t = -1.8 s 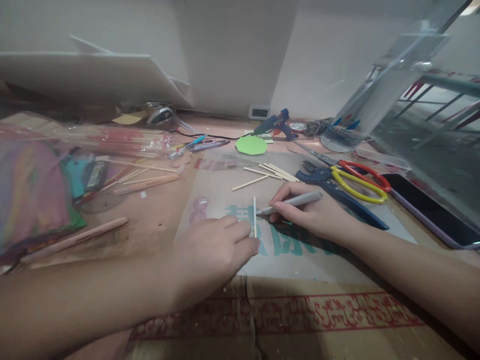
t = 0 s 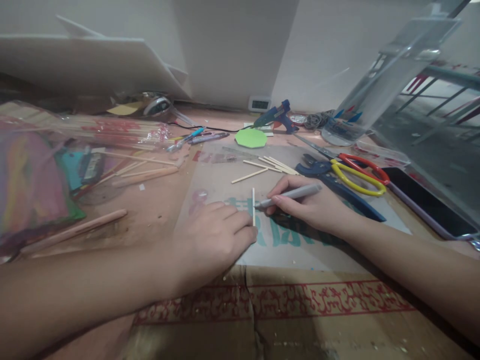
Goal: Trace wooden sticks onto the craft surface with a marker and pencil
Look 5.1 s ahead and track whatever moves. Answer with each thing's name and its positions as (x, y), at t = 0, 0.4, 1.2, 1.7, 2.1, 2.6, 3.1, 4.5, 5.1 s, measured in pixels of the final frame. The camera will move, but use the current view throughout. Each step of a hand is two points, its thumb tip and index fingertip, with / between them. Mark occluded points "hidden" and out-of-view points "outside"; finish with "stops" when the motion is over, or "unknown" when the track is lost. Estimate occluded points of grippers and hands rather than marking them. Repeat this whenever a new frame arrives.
silver-gray marker: (290, 195) (290, 200) (289, 195) (289, 200) (288, 202) (288, 197) (289, 196) (288, 193) (287, 186)
right hand: (268, 201)/(272, 203) (266, 207)/(273, 209) (268, 201)/(272, 202) (267, 204)/(272, 207) (268, 206)/(273, 210) (267, 202)/(272, 204) (267, 201)/(271, 202) (267, 195)/(270, 196) (268, 187)/(270, 188)

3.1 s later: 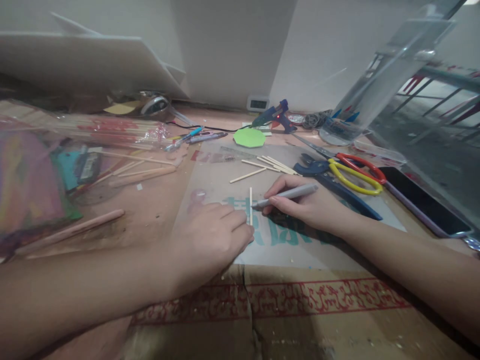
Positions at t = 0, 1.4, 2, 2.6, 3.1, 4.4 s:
silver-gray marker: (287, 195) (286, 192) (285, 185) (286, 174) (283, 176) (282, 174)
left hand: (248, 237)/(242, 239) (248, 236)/(248, 235) stops
right hand: (265, 200)/(269, 201) (265, 194)/(268, 196) (266, 186)/(268, 188) (266, 176)/(273, 180) (263, 178)/(272, 183) (261, 176)/(270, 181)

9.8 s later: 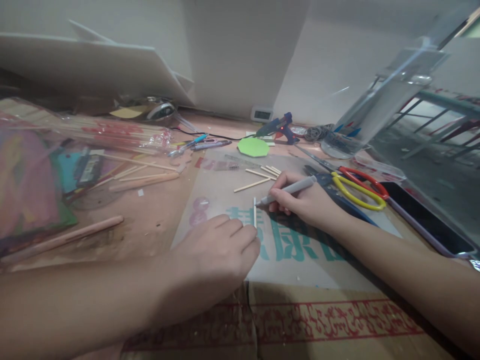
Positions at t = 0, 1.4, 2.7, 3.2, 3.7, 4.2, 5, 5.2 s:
silver-gray marker: (287, 191) (287, 195) (294, 202) (293, 205) (294, 209) stops
right hand: (267, 192)/(275, 197) (266, 198)/(273, 202) (274, 201)/(277, 205) (269, 207)/(278, 210) (269, 211)/(278, 215) (270, 209)/(277, 212) (272, 214)/(278, 219) (272, 213)/(278, 216)

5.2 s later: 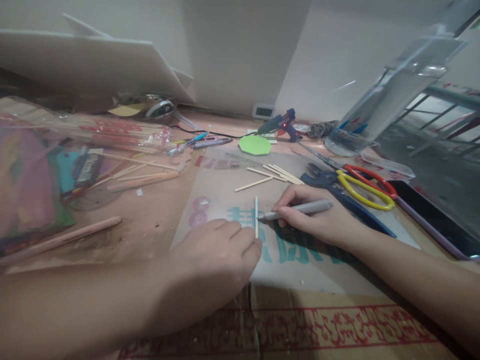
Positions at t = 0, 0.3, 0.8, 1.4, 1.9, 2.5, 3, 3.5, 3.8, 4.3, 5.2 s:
silver-gray marker: (297, 210) (296, 215) (297, 215) (295, 205) (293, 201) (294, 199) (293, 199) (292, 203) (291, 205) (293, 210) (293, 216)
right hand: (275, 213)/(281, 216) (275, 222)/(279, 223) (273, 220)/(280, 221) (272, 206)/(279, 209) (272, 201)/(277, 204) (271, 197)/(277, 201) (272, 198)/(276, 202) (270, 204)/(275, 207) (271, 208)/(275, 210) (271, 212)/(276, 216) (270, 221)/(274, 223)

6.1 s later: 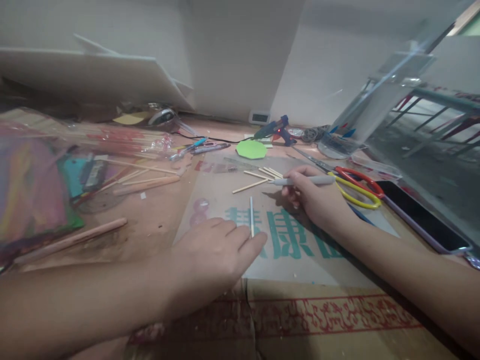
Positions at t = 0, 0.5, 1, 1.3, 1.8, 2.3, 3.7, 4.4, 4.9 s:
silver-gray marker: (302, 181) (304, 182) (311, 180) (306, 191) (305, 201) (292, 206) (303, 211) (301, 213) (297, 210)
short wooden stick: (252, 217) (252, 220) (256, 116) (269, 191) (279, 187) (262, 192) (256, 214) stops
left hand: (240, 245)/(255, 238) (255, 248)/(258, 195) (264, 174)/(253, 34) (281, 221)/(279, 143) (281, 208)/(278, 160) (255, 176)/(262, 179) (256, 186)/(253, 195) stops
right hand: (285, 174)/(287, 183) (286, 170)/(285, 180) (295, 168)/(281, 176) (285, 187)/(287, 192) (273, 208)/(288, 206) (262, 215)/(278, 210) (274, 210)/(283, 213) (271, 215)/(280, 218) (272, 213)/(278, 219)

